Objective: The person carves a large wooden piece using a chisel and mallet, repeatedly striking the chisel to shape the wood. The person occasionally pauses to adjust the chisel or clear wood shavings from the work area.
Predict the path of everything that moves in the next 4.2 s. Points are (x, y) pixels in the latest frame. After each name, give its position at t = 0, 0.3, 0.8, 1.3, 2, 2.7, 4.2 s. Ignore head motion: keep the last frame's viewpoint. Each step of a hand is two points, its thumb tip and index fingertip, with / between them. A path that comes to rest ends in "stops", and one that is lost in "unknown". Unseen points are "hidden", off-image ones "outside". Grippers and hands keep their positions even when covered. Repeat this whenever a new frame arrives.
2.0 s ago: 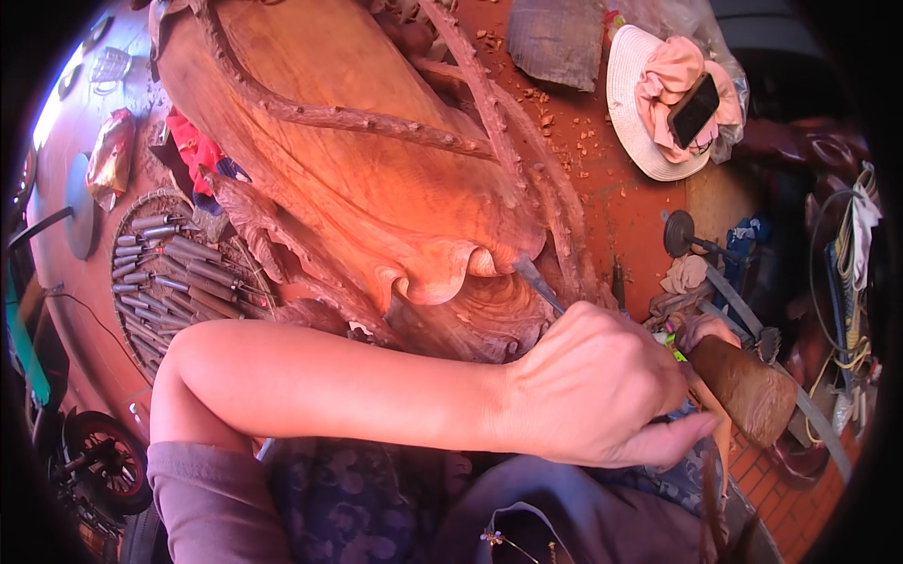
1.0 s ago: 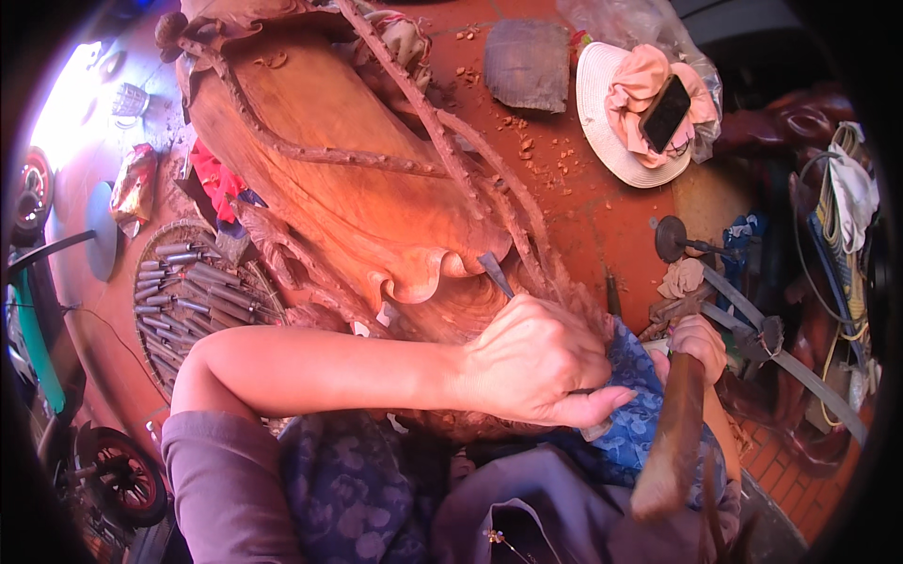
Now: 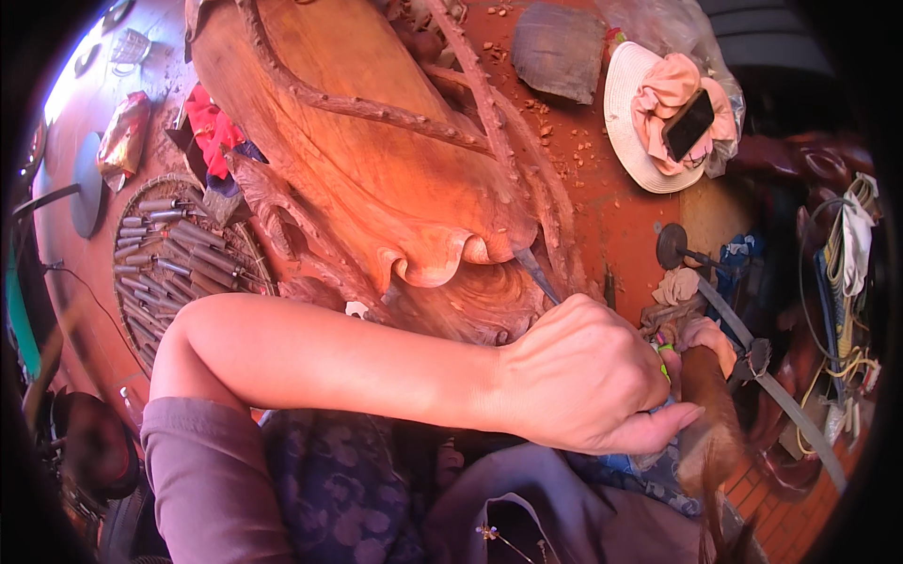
steel chisel with wooden handle: (545, 285) (538, 275) (537, 270) (528, 271) (520, 266) (547, 281) (518, 269)
wooden club mallet: (708, 409) (734, 431) (693, 416) (662, 410) (664, 429) (692, 422) (653, 433)
left hand: (665, 422)/(605, 400) (686, 358)/(613, 372) (670, 369)/(600, 373) (647, 390)/(578, 378) (621, 387)/(569, 375) (644, 440)/(594, 412) (613, 380)/(562, 373)

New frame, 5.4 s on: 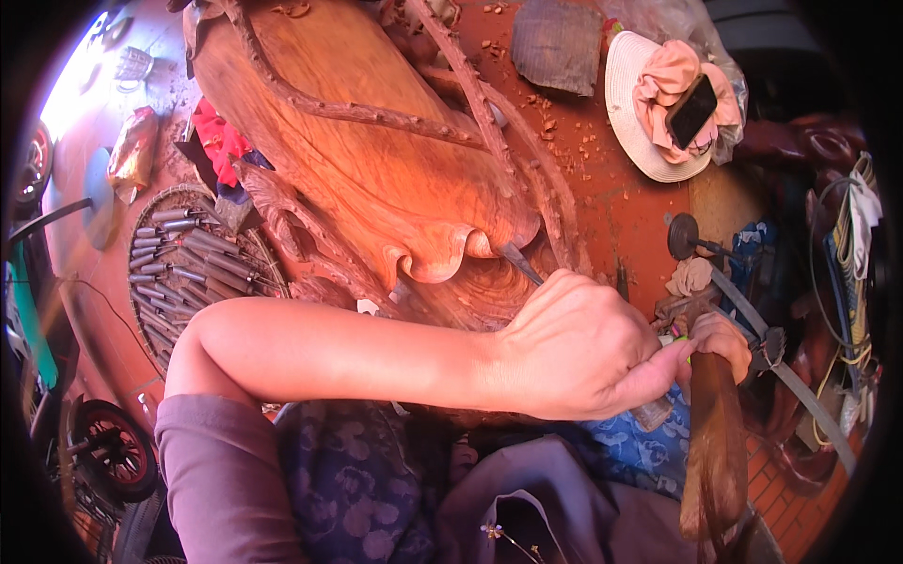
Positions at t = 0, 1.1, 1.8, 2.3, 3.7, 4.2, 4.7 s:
steel chisel with wooden handle: (529, 271) (507, 264) (522, 268) (521, 270) (495, 258) (512, 279) (501, 260)
wooden club mallet: (714, 430) (667, 431) (654, 411) (685, 432) (638, 394) (652, 414) (652, 413)
left hand: (664, 360)/(601, 375) (601, 378)/(554, 371) (606, 407)/(565, 388) (633, 371)/(594, 373) (582, 373)/(555, 364) (613, 395)/(581, 385) (593, 369)/(562, 359)
right hand: (667, 355)/(701, 348) (651, 338)/(683, 348) (658, 332)/(688, 339) (652, 345)/(693, 341) (642, 336)/(678, 334) (642, 356)/(689, 339) (642, 342)/(679, 338)

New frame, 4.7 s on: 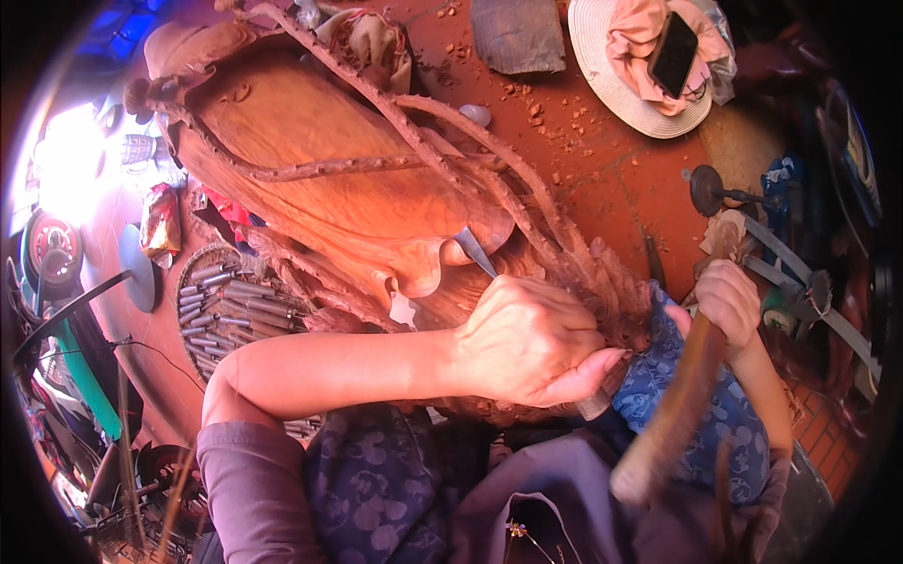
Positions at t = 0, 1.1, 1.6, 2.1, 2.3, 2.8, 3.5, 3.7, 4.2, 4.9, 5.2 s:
steel chisel with wooden handle: (484, 264) (489, 252) (488, 259) (481, 250) (475, 252) (486, 242) hidden hidden hidden (510, 286) (501, 271)
wooden club mallet: (681, 392) (671, 362) (667, 373) (666, 348) (676, 372) (674, 360) (709, 385) (657, 329) (701, 405) (673, 400) (679, 420)
left hand: (597, 357)/(565, 351) (605, 350)/(560, 340) (607, 355)/(558, 353) (598, 347)/(548, 343) (595, 344)/(543, 343) (597, 341)/(549, 336) (551, 493)/(527, 460) (531, 494)/(506, 465) (608, 416)/(577, 391) (619, 413)/(590, 387) (626, 375)/(582, 376)
right hand: (662, 316)/(700, 305) (665, 307)/(701, 293) (658, 326)/(698, 307) (664, 302)/(700, 296) (656, 301)/(692, 293) (665, 298)/(696, 291) (661, 347)/(701, 318) (677, 300)/(691, 289) (687, 349)/(717, 336) (629, 360)/(660, 334) (637, 375)/(672, 350)

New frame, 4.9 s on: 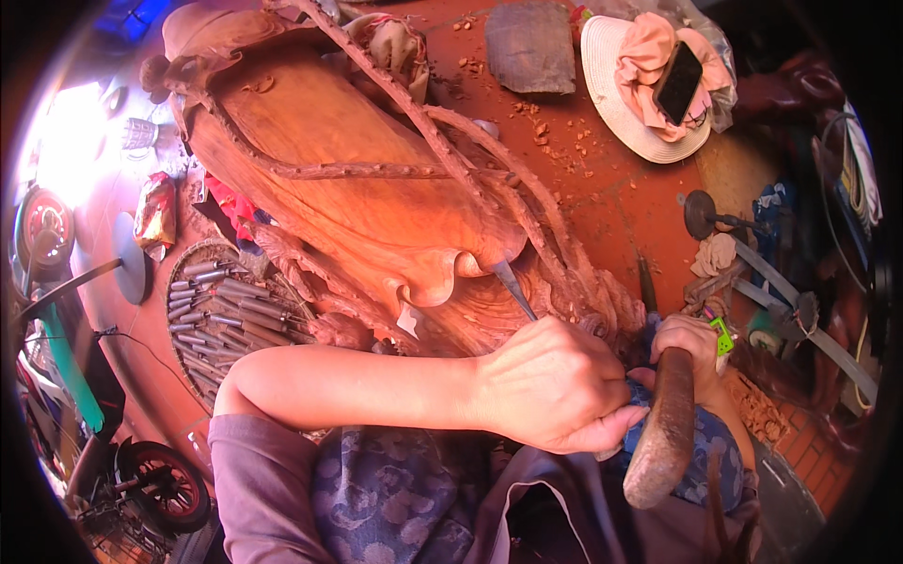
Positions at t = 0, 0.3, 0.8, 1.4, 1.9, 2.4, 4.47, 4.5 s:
steel chisel with wooden handle: (522, 299) (517, 284) (508, 274) (506, 270) (501, 263) (512, 298) (491, 261) (490, 262)
wooden club mallet: (669, 416) (674, 436) (638, 393) (652, 423) (652, 404) (652, 417) (635, 389) (636, 395)
left hand: (621, 426)/(594, 400) (631, 389)/(588, 389) (615, 371)/(557, 371) (607, 369)/(546, 365) (605, 365)/(548, 365) (611, 412)/(566, 400) (597, 356)/(546, 361) (597, 355)/(545, 359)
right hand: (628, 377)/(659, 353) (635, 392)/(669, 369) (640, 350)/(674, 347) (651, 346)/(676, 349) (646, 340)/(673, 342) (637, 348)/(667, 344) stops

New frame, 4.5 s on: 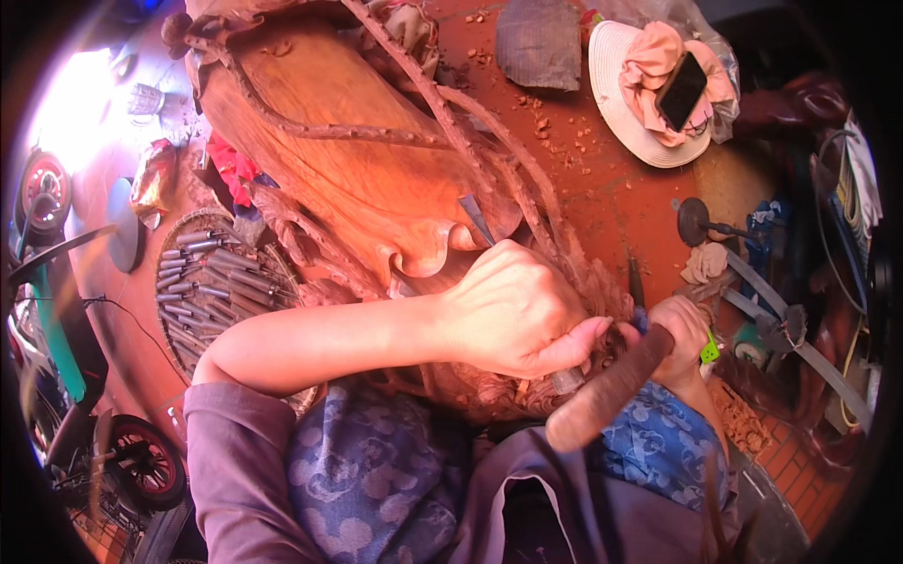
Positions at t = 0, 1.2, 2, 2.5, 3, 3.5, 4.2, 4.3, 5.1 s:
steel chisel with wooden handle: (484, 230) (507, 259) (545, 313) (487, 334) (549, 311) (538, 279) (426, 353) (318, 330) hidden
wooden club mallet: (621, 381) (610, 405) (645, 356) (630, 354) hidden hidden (628, 340) (602, 359) (582, 273)
left hand: (585, 329)/(533, 331) (510, 424)/(479, 385) (614, 491)/(572, 431) (605, 445)/(598, 392) (617, 482)/(613, 435) (616, 463)/(589, 404) (567, 445)/(535, 399) (491, 378)/(502, 353) (303, 368)/(300, 362)
right hand: (623, 329)/(655, 328) (609, 353)/(640, 340) (609, 356)/(636, 336) (617, 356)/(618, 338) (619, 362)/(620, 340) (616, 358)/(614, 340) (617, 341)/(622, 326) (618, 340)/(622, 323) (598, 312)/(606, 272)

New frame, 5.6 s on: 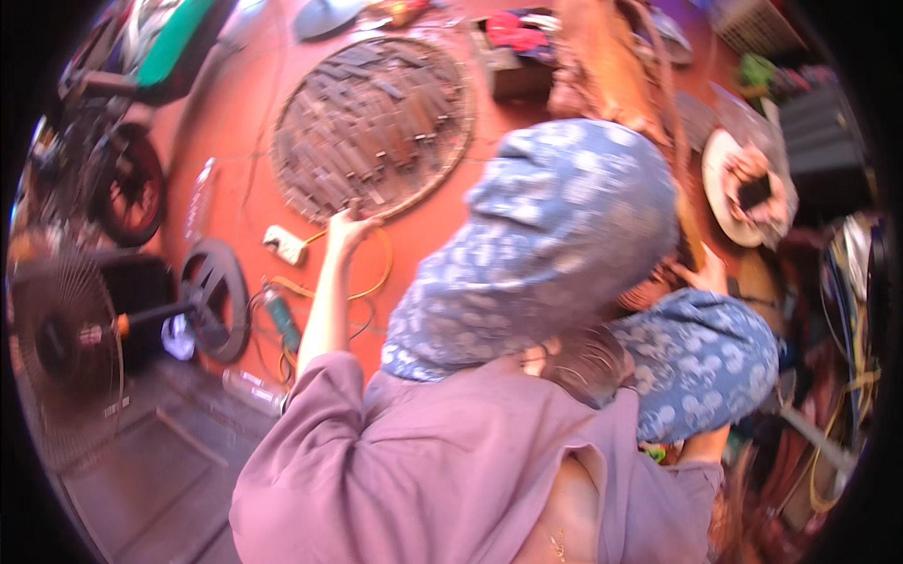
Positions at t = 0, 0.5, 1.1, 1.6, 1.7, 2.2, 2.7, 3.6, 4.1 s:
wooden club mallet: (689, 233) (670, 232) (667, 224) (692, 251) (698, 252) (698, 255) (694, 252) (668, 227) (659, 252)
chisel with dark wooden handle: hidden hidden hidden hidden hidden hidden hidden (394, 161) (452, 21)
left hand: (379, 220)/(368, 219) (350, 194)/(351, 198) (339, 174)/(329, 170) (297, 241)/(294, 238) (305, 241)/(302, 237) (366, 194)/(363, 195) (378, 186)/(372, 192) (385, 151)/(375, 145) (457, 36)/(455, 9)
right hand: (673, 267)/(681, 239) (663, 270)/(677, 246) (660, 266)/(673, 238) (670, 267)/(680, 245) (675, 268)/(685, 248) (675, 266)/(687, 249) (671, 268)/(681, 247) (660, 268)/(674, 248) (660, 283)/(679, 267)

